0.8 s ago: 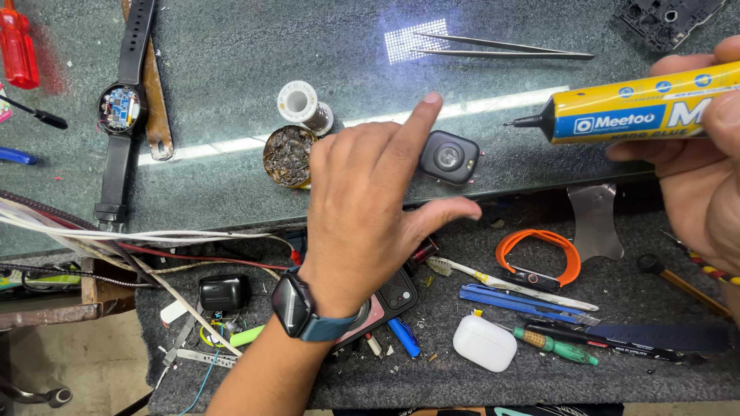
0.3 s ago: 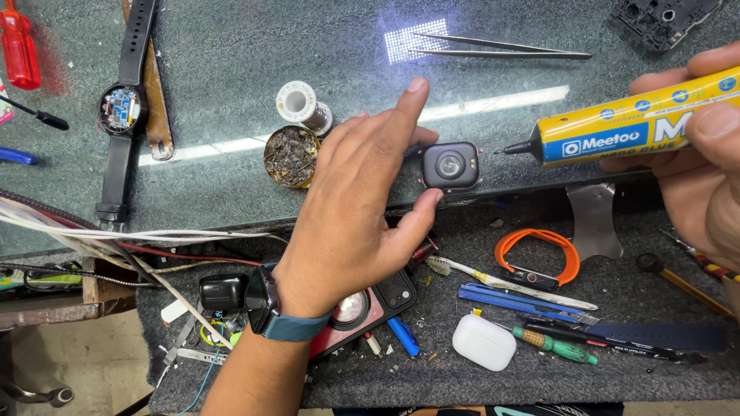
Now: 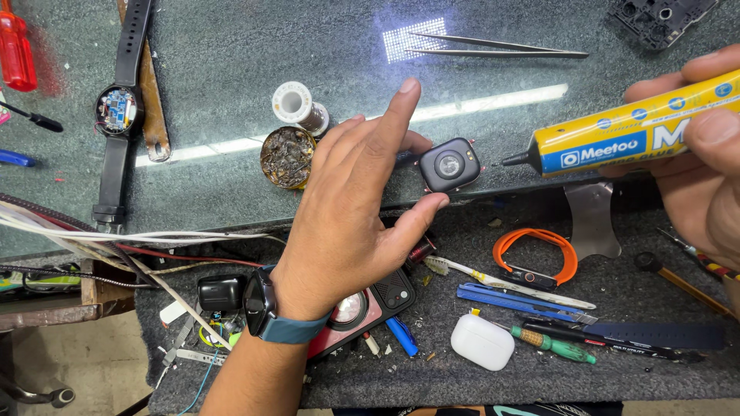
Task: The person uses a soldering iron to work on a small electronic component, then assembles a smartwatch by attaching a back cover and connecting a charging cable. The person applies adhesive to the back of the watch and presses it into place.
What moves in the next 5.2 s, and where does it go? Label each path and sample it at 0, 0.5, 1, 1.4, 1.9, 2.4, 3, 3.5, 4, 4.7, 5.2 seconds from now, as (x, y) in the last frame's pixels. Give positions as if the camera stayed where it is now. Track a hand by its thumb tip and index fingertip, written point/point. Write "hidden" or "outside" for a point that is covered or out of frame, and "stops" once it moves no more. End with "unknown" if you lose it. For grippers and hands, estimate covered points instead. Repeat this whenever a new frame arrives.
yellow Meetoo glue tube: (634, 132) (611, 165) (611, 162) (618, 154) (621, 152) (624, 141) (624, 140) (620, 169) (617, 171) (614, 166) (619, 161)
left hand: (439, 206)/(409, 84) (448, 204)/(401, 85) (448, 201)/(397, 84) (444, 199)/(392, 80) (441, 197)/(376, 74) (445, 197)/(377, 71) (441, 197)/(369, 77) (460, 205)/(380, 84) (441, 210)/(408, 88) (443, 205)/(407, 85) (443, 205)/(403, 83)
right hand: (694, 128)/(687, 79) (643, 174)/(637, 124) (639, 174)/(635, 127) (646, 163)/(645, 116) (649, 163)/(650, 113) (644, 149)/(647, 103) (650, 145)/(652, 106) (653, 184)/(659, 135) (649, 175)/(646, 127) (644, 176)/(646, 124) (649, 171)/(649, 121)

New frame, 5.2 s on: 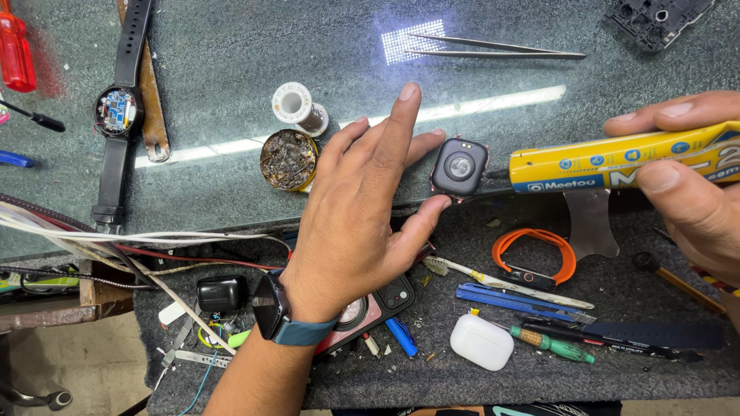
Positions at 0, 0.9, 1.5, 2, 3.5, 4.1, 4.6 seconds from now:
yellow Meetoo glue tube: (619, 162) (606, 239) (620, 234) (629, 206) stops
square red smartwatch with black back: (459, 168) (455, 169) (481, 207) (527, 259) (541, 267) (536, 265) (534, 262)
left hand: (444, 205)/(405, 84) (470, 207)/(397, 100) (472, 235)/(412, 131) (516, 291)/(483, 198) (523, 315)/(459, 166) (521, 303)/(461, 165) (514, 299)/(465, 174)
right hand: (648, 172)/(649, 121) (587, 242)/(577, 204) (662, 206)/(678, 168) (553, 291)/(542, 250) (593, 288)/(562, 240) (593, 281)/(560, 239) (556, 312)/(539, 247)

